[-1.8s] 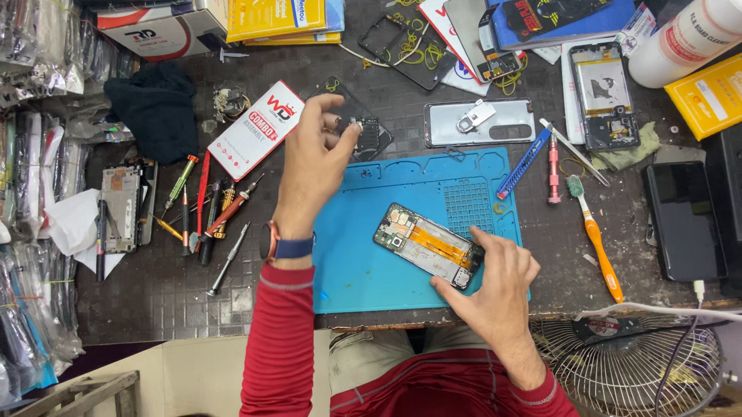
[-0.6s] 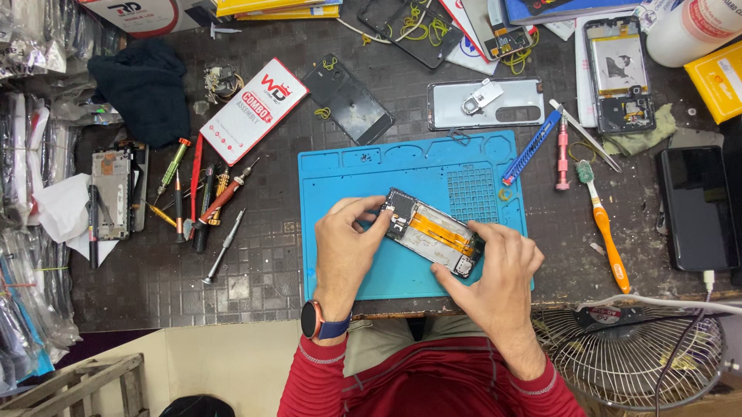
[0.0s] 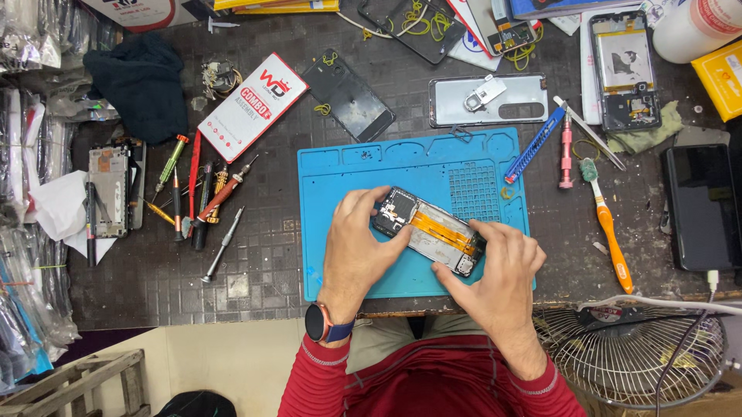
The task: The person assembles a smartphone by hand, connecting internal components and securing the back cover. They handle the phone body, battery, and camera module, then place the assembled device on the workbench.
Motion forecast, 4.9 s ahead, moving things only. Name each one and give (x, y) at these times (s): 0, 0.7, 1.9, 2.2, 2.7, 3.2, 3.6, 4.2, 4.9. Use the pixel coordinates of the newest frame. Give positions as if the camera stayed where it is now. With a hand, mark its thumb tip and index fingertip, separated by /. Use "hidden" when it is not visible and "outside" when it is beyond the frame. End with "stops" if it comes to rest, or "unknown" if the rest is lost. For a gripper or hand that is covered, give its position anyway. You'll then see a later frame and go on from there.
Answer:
opened smartphone body with orange flex cables: (430, 232) (429, 231) (430, 232) (431, 231) (432, 232) (431, 232) (435, 239) (433, 251) (430, 252)
small black motherboard cover plate: (395, 212) (395, 212) (397, 211) (397, 212) (400, 211) (399, 212) (400, 218) (396, 242) (396, 245)
left hand: (409, 228)/(387, 189) (409, 232)/(390, 193) (410, 233)/(384, 200) (412, 233)/(387, 202) (411, 230)/(388, 207) (422, 230)/(387, 200) (418, 222)/(385, 198) (414, 249)/(397, 235) (418, 253)/(403, 229)
right hand: (438, 267)/(477, 223) (439, 268)/(476, 224) (439, 267)/(477, 225) (439, 268)/(477, 224) (441, 268)/(477, 223) (439, 272)/(472, 221) (441, 274)/(468, 223) (449, 264)/(467, 235) (442, 246)/(453, 243)

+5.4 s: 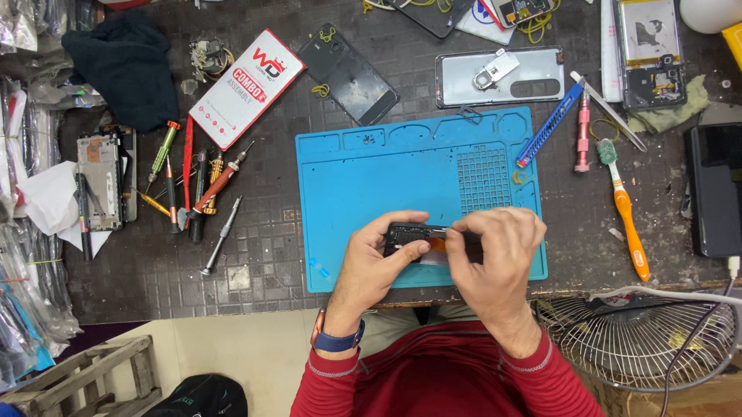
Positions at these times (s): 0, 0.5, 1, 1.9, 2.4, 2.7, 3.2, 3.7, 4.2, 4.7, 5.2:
left hand: (427, 246)/(425, 217) (425, 246)/(424, 211) (430, 242)/(404, 194) (425, 245)/(400, 194) (426, 243)/(398, 195) (425, 244)/(397, 195) (427, 242)/(397, 194) (427, 243)/(399, 195) (417, 225)/(408, 210) (420, 227)/(415, 215) (417, 225)/(414, 216)
right hand: (448, 228)/(460, 225) (433, 227)/(444, 223) (433, 223)/(442, 220) (433, 221)/(441, 216) (441, 231)/(446, 221) (443, 229)/(442, 221) (439, 234)/(434, 222) (438, 233)/(436, 219) (437, 232)/(441, 224) (432, 232)/(440, 226) (434, 235)/(435, 226)

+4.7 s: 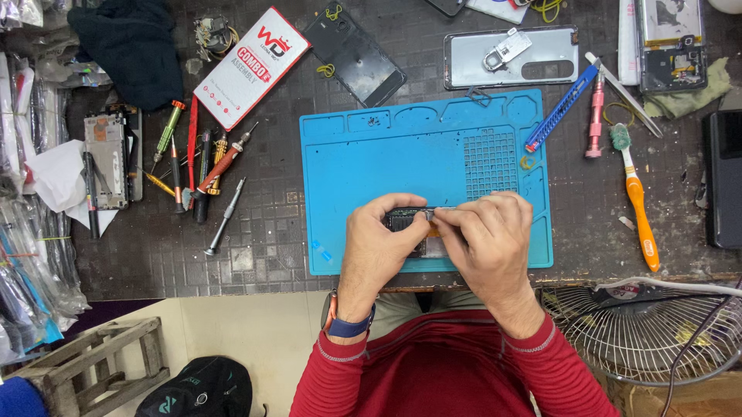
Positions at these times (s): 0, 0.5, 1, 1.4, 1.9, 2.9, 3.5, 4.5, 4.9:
opened smartphone body with orange flex cables: (437, 232) (435, 230) (437, 229) (436, 228) (434, 229) (434, 226) (434, 225) (447, 220) (449, 221)
right hand: (436, 218)/(444, 213) (438, 222)/(439, 213) (443, 215)/(451, 209) (438, 213)/(440, 204) (435, 216)/(439, 207) (439, 221)/(433, 209) (437, 214)/(435, 197) (484, 195)/(482, 187) (446, 239)/(448, 184)

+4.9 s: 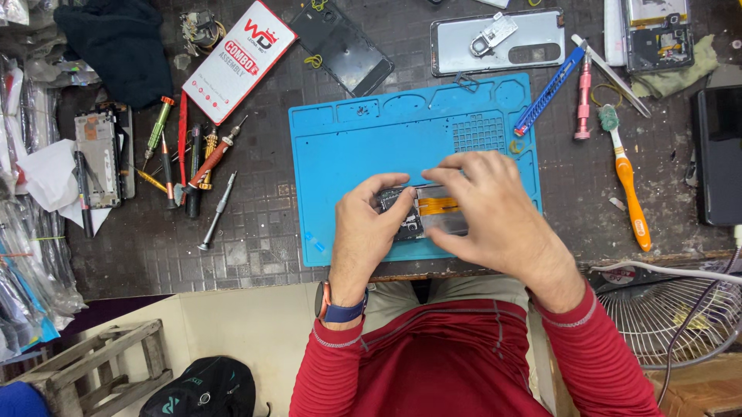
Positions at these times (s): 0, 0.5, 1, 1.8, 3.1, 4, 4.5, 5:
opened smartphone body with orange flex cables: (437, 211) (437, 210) (438, 207) (438, 207) (420, 205) stops
small black motherboard cover plate: (400, 213) (402, 214) (404, 211) (403, 210) (381, 207) stops
left hand: (410, 192)/(404, 181) (387, 182)/(399, 172) (388, 192)/(397, 176) (394, 197)/(397, 175) (371, 195)/(358, 173) (366, 165)/(351, 143) (335, 167)/(344, 176) (294, 169)/(311, 174)
right hand: (434, 229)/(434, 174) (413, 243)/(404, 183) (410, 246)/(413, 183) (406, 246)/(409, 184) (419, 239)/(427, 174) (418, 238)/(430, 176) (414, 201)/(447, 132) (425, 4)/outside

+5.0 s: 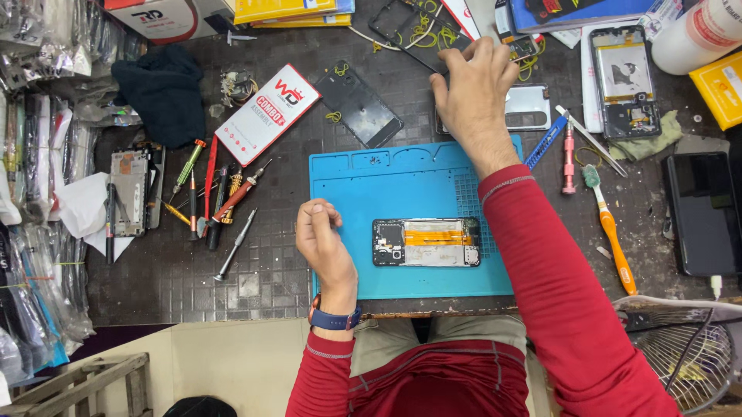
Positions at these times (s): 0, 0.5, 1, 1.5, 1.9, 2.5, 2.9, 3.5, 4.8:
black plastic phone midframe: (421, 34) (428, 33) (441, 99) (435, 216) (430, 235) (429, 229) (427, 231) (426, 231) (421, 234)
left hand: (316, 207)/(330, 212) (318, 205)/(332, 212) (319, 205)/(333, 212) (322, 213)/(337, 215) (358, 237)/(355, 217) (379, 261)/(375, 211) (380, 258)/(378, 210) (400, 253)/(393, 205) (407, 253)/(397, 205)
right hand: (433, 77)/(441, 58) (448, 71)/(450, 63) (489, 141)/(490, 131) (488, 257)/(484, 244) (488, 266)/(483, 254) (486, 269)/(482, 256) (475, 271)/(480, 239) (440, 255)/(446, 210) (433, 261)/(440, 209)

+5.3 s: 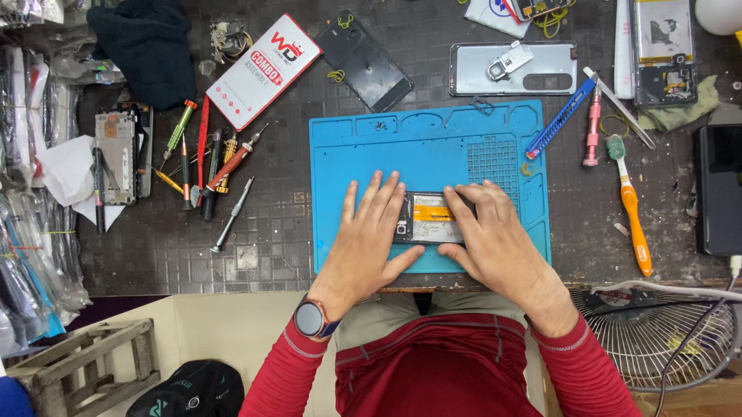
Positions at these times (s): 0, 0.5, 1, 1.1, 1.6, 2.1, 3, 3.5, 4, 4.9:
opened smartphone body with orange flex cables: (431, 217) (436, 216) (439, 216) (438, 217) (439, 215) (437, 215) (441, 221) (437, 219) (454, 216) (452, 239)
black plastic phone midframe: (431, 217) (436, 216) (439, 216) (438, 217) (439, 215) (437, 215) (442, 221) (437, 219) (455, 216) (453, 247)
left hand: (420, 248)/(397, 183) (399, 231)/(411, 209) (395, 230)/(412, 210) (393, 231)/(412, 211) (400, 238)/(387, 200) (392, 204)/(391, 184) (406, 220)/(409, 212) (389, 218)/(391, 208) (393, 213)/(403, 199) (428, 252)/(438, 240)
right hand: (441, 249)/(449, 189) (454, 238)/(454, 211) (465, 231)/(458, 219) (466, 230)/(457, 219) (465, 232)/(457, 222) (455, 248)/(449, 225) (482, 219)/(480, 214) (486, 224)/(481, 200) (510, 228)/(506, 212) (477, 247)/(480, 240)

